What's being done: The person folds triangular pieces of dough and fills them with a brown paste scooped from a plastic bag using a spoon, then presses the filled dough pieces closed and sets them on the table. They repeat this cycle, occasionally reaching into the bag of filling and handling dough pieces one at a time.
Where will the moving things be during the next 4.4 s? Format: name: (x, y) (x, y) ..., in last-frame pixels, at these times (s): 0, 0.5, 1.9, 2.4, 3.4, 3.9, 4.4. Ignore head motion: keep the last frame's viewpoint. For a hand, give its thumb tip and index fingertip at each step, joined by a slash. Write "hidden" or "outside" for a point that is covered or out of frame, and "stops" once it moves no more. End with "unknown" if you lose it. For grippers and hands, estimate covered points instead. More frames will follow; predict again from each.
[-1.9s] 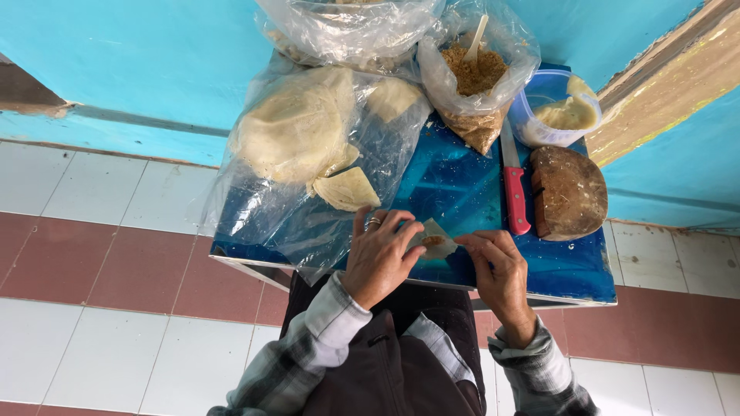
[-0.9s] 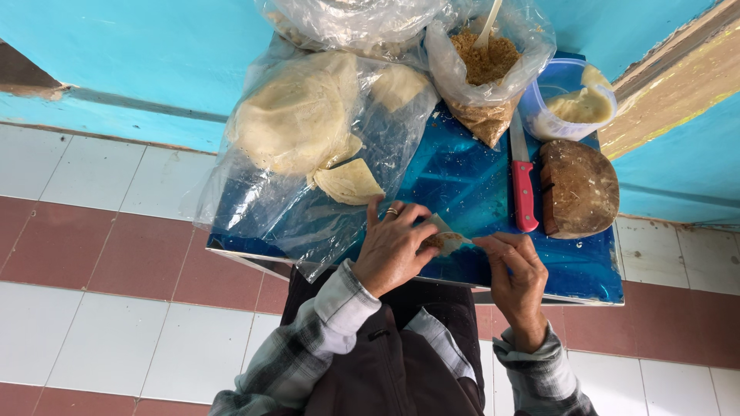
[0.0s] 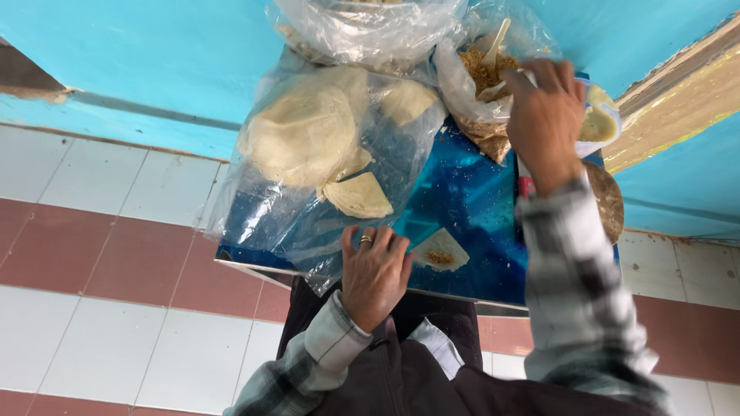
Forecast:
left hand: (409, 256)/(405, 248) (420, 254)/(414, 253) (427, 258)/(437, 245) (429, 248)/(428, 244) (434, 242)/(429, 234) (433, 239)/(429, 239) (431, 247)/(433, 243)
right hand: (522, 99)/(510, 90) (460, 257)/(467, 251) (444, 270)/(447, 251) (436, 256)/(445, 249) (443, 259)/(444, 248) (446, 245)/(449, 236) (446, 240)/(448, 234)

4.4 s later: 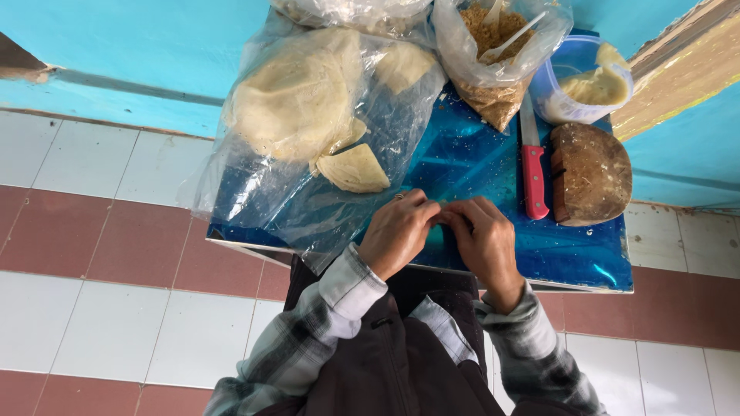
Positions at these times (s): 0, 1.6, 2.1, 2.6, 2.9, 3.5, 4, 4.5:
triangular dough piece: (439, 215) (437, 187) hidden hidden hidden hidden hidden hidden
triangular dough piece: hidden hidden hidden (359, 156) (356, 158) (419, 133) (428, 208) (440, 215)
left hand: (431, 222)/(433, 218) (439, 193)/(434, 184) (454, 203)/(445, 203) (419, 209)/(410, 201) (369, 200)/(362, 174) (363, 198)/(358, 178) (393, 221)/(394, 203) (428, 246)/(430, 236)
right hand: (447, 214)/(448, 208) (449, 193)/(446, 181) outside (375, 161)/(373, 151) (373, 168)/(370, 159) (444, 113)/(435, 110) (435, 243)/(440, 224) (462, 231)/(467, 225)

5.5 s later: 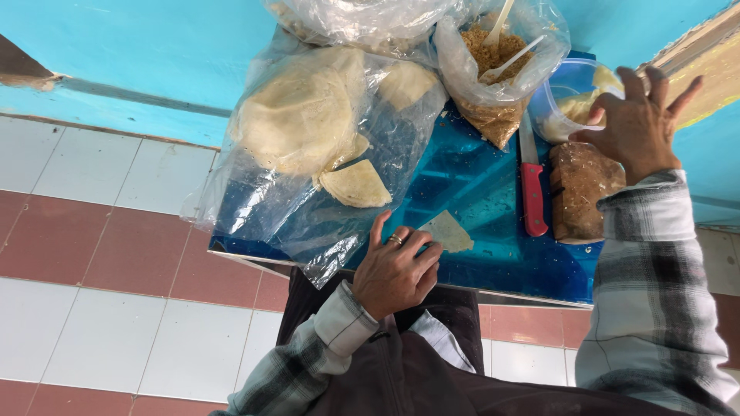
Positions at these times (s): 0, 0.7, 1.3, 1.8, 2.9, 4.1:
small translucent plastic spoon: (511, 61) (511, 61) (511, 61) (511, 61) (494, 71) (519, 67)
left hand: (433, 265)/(437, 251) (435, 265)/(436, 250) (434, 265)/(437, 250) (434, 267)/(437, 252) (431, 264)/(434, 253) (427, 231)/(418, 228)
right hand: (562, 143)/(587, 125) (458, 244)/(442, 213) (479, 226)/(454, 208) (485, 231)/(453, 219) (502, 61)/(499, 66) (536, 62)/(530, 67)

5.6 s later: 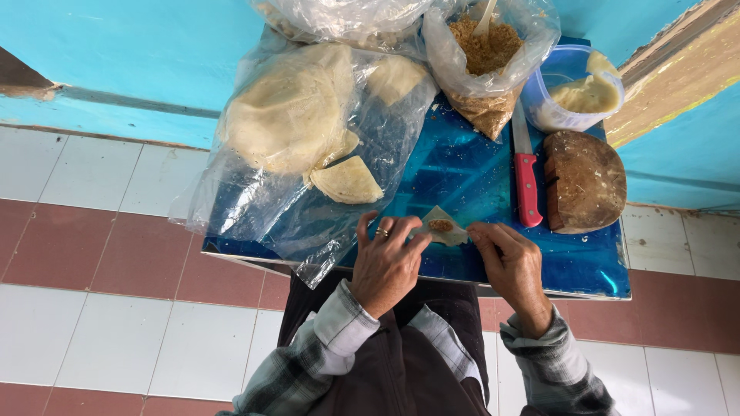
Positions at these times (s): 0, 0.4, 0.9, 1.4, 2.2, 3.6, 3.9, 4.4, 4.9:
small translucent plastic spoon: (458, 230) (457, 230) (457, 233) (455, 232) (533, 120) (487, 68) stops
left hand: (419, 250)/(426, 237) (430, 254)/(430, 246) (425, 263)/(431, 250) (427, 257)/(432, 243) (417, 237)/(412, 225) (418, 242)/(403, 238) (413, 234)/(404, 237) (425, 231)/(420, 223) (428, 248)/(434, 232)
right hand: (473, 232)/(472, 227) (475, 233)/(473, 227) (474, 237)/(473, 232) (474, 236)/(472, 228) (552, 123)/(543, 121) (452, 237)/(464, 224) (456, 240)/(455, 230) (440, 248)/(442, 234) (439, 250)/(444, 236)

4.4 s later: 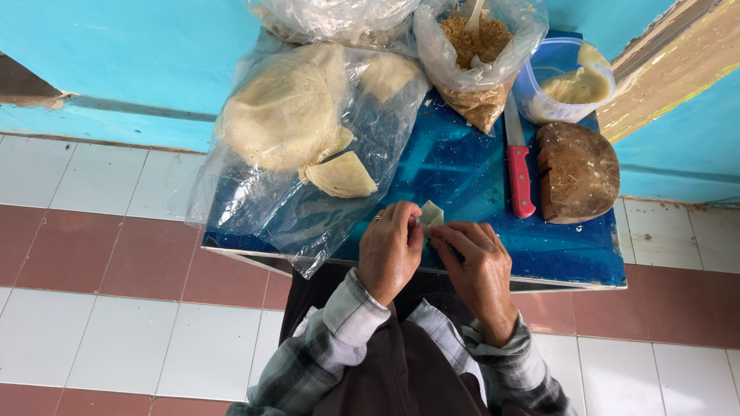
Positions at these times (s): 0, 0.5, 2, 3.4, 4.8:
left hand: (421, 224)/(416, 216) (425, 241)/(430, 225) (425, 222)/(426, 216) (419, 211)/(423, 209) (448, 223)/(441, 217)
right hand: (436, 241)/(437, 227) (435, 243)/(440, 229) (436, 226)/(440, 214) (435, 219)/(440, 211) unknown

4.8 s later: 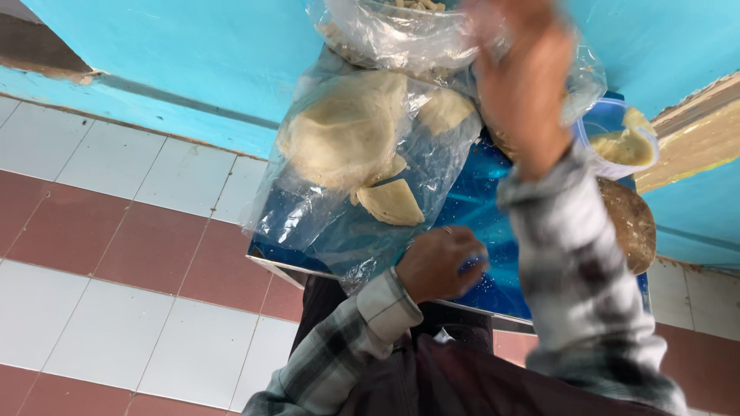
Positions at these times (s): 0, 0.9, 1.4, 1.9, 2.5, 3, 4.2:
triangular dough piece: hidden (489, 176) (468, 231) (468, 231) (470, 232) (469, 230) (475, 234)
left hand: (482, 261)/(475, 254) (397, 233)/(390, 216) (447, 262)/(454, 242) (433, 251)/(448, 239) (396, 252)/(418, 233) (453, 268)/(457, 241) (445, 260)/(452, 235)

